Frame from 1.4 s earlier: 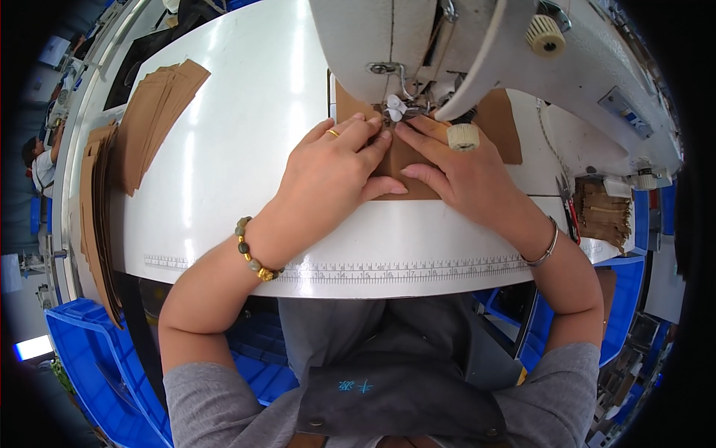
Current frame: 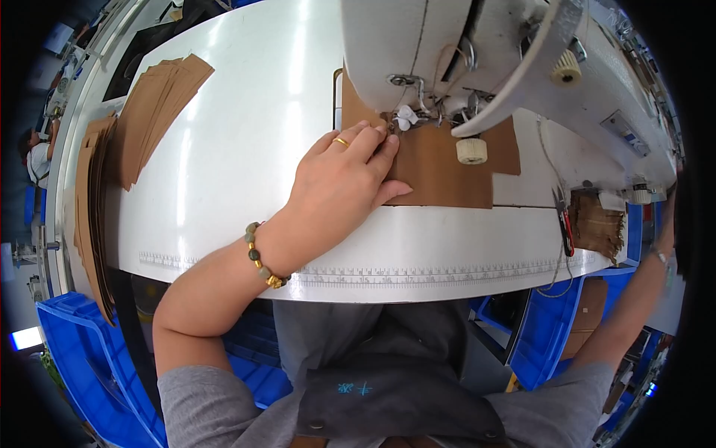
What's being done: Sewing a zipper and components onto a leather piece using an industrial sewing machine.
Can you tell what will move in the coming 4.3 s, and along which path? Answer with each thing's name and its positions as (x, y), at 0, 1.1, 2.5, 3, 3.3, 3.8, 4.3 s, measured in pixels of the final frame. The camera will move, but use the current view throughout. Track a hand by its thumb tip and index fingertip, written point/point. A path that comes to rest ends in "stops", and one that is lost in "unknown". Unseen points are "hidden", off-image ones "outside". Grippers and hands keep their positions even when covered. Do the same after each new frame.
brown leather panel with zipper: (431, 157) (430, 159) (458, 173) (444, 194) (439, 196) (447, 206) (449, 203)
left hand: (399, 189)/(394, 139) (400, 188)/(392, 140) (425, 275)/(423, 239) (395, 290)/(388, 257) (350, 282)/(334, 260) (385, 222)/(385, 155) (388, 223)/(385, 152)

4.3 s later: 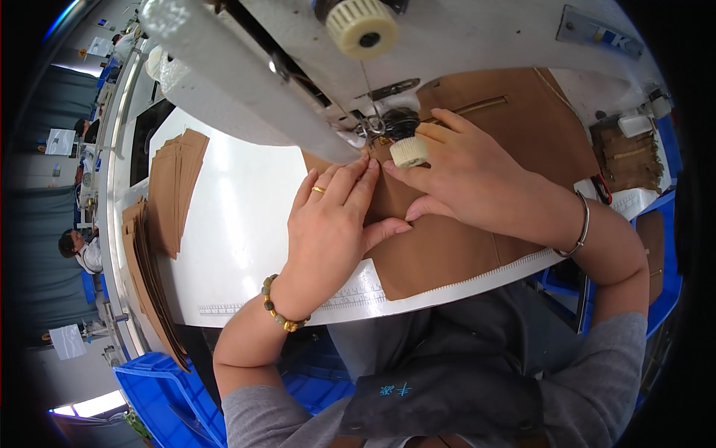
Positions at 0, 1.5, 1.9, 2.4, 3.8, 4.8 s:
brown leather panel with zipper: (456, 190) (454, 181) (455, 183) (453, 183) (453, 163) (445, 267)
red-handled thread snips: (601, 188) (601, 188) (601, 188) (601, 188) (601, 188) (590, 158)
left hand: (402, 229)/(374, 163) (398, 215)/(367, 153) (399, 219)/(368, 157) (398, 217)/(368, 154) (389, 239)/(400, 193) (393, 345)/(393, 315)
right hand: (414, 217)/(391, 165) (418, 152)/(418, 122) (416, 90)/(435, 78) (416, 151)/(463, 141) (294, 311)/(271, 266) (592, 161)/(585, 139)

